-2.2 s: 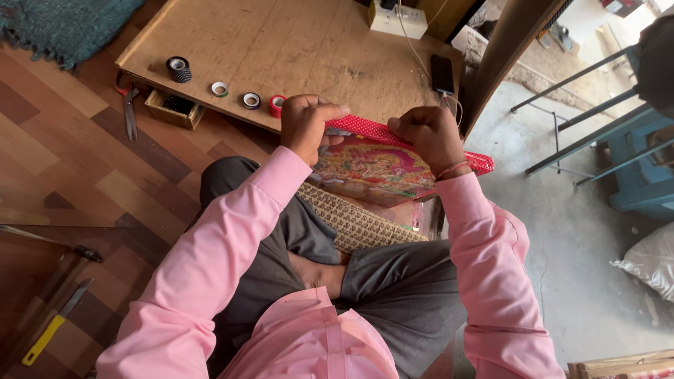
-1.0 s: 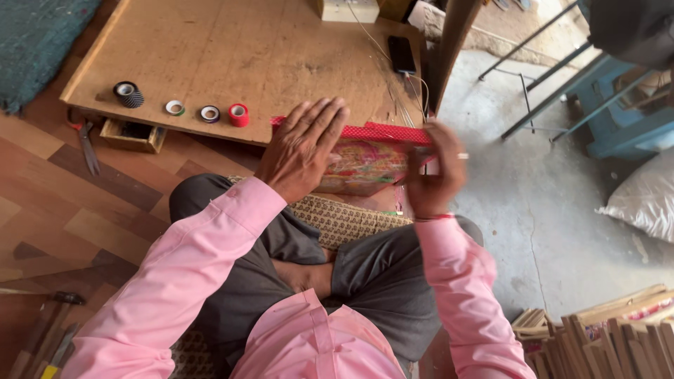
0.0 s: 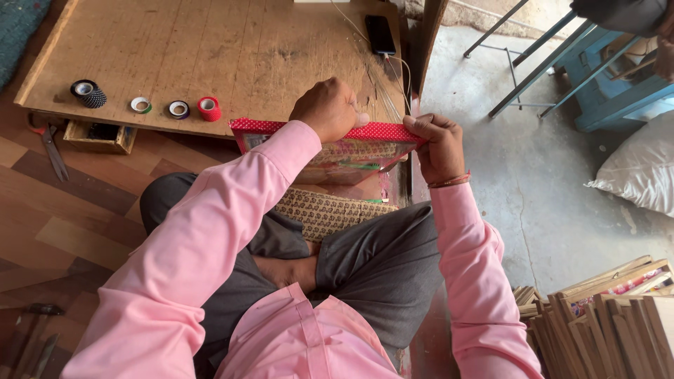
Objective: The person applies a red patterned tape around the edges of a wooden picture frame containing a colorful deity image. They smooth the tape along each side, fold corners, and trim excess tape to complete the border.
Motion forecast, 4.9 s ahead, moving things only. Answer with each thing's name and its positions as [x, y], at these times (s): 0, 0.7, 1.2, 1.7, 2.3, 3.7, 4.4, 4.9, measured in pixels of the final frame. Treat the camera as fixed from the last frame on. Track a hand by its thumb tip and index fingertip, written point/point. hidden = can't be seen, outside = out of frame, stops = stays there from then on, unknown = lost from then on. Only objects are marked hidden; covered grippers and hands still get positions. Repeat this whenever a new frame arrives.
red-bordered deity picture frame: [332, 154] [318, 142] [312, 152] [329, 152] [264, 143] [261, 142] [293, 140] [321, 143]
left hand: [365, 122]/[347, 121] [320, 121]/[311, 99] [300, 122]/[301, 115] [272, 123]/[261, 110] [301, 78]/[306, 69] [304, 83]/[298, 86] [334, 127]/[303, 62] [309, 119]/[297, 108]
right hand: [410, 119]/[410, 120] [360, 128]/[358, 109] [329, 130]/[327, 112] [410, 138]/[416, 121] [303, 134]/[302, 118] [285, 135]/[286, 117] [355, 144]/[352, 129] [387, 137]/[396, 136]

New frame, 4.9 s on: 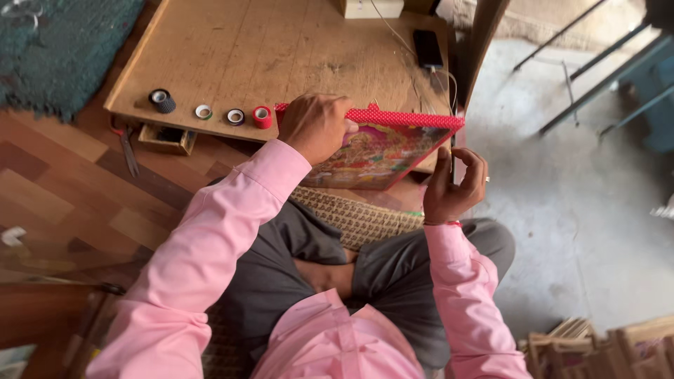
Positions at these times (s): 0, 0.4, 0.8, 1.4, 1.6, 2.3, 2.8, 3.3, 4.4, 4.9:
red-bordered deity picture frame: [363, 147] [349, 143] [351, 146] [345, 152] [347, 156] [344, 156] [347, 159] [339, 155] [340, 156] [349, 155]
left hand: [355, 123]/[344, 112] [351, 124]/[356, 110] [339, 122]/[364, 102] [360, 105]/[354, 106] [366, 111]/[358, 109] [361, 116]/[342, 116] [353, 120]/[355, 106] [337, 118]/[335, 88] [268, 110]/[256, 84] [277, 98]/[284, 102]
right hand: [430, 146]/[439, 146] [317, 164]/[336, 164] [314, 185]/[334, 167] [358, 135]/[373, 115] [355, 135]/[372, 111] [353, 138]/[359, 121] [356, 138]/[362, 122] [348, 116]/[356, 113] [359, 108]/[372, 119] [371, 109]/[384, 119]

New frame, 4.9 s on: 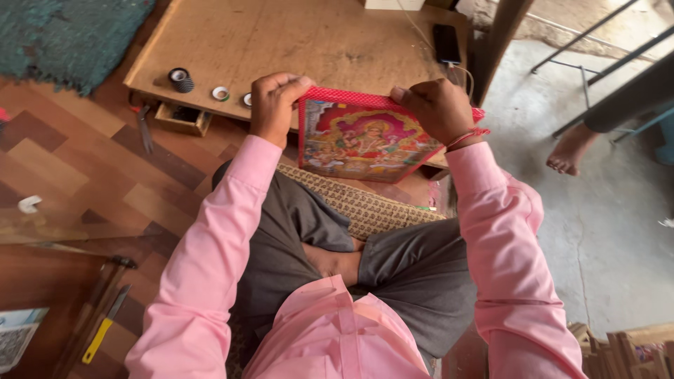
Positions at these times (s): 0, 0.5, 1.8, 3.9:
red-bordered deity picture frame: [374, 137] [370, 138] [411, 84] [336, 119]
left hand: [305, 77]/[311, 82] [304, 73]/[308, 80] [322, 69]/[306, 79] [255, 108]/[256, 98]
right hand: [398, 91]/[410, 102] [474, 94]/[451, 93] [473, 153]/[453, 153] [372, 162]/[365, 164]

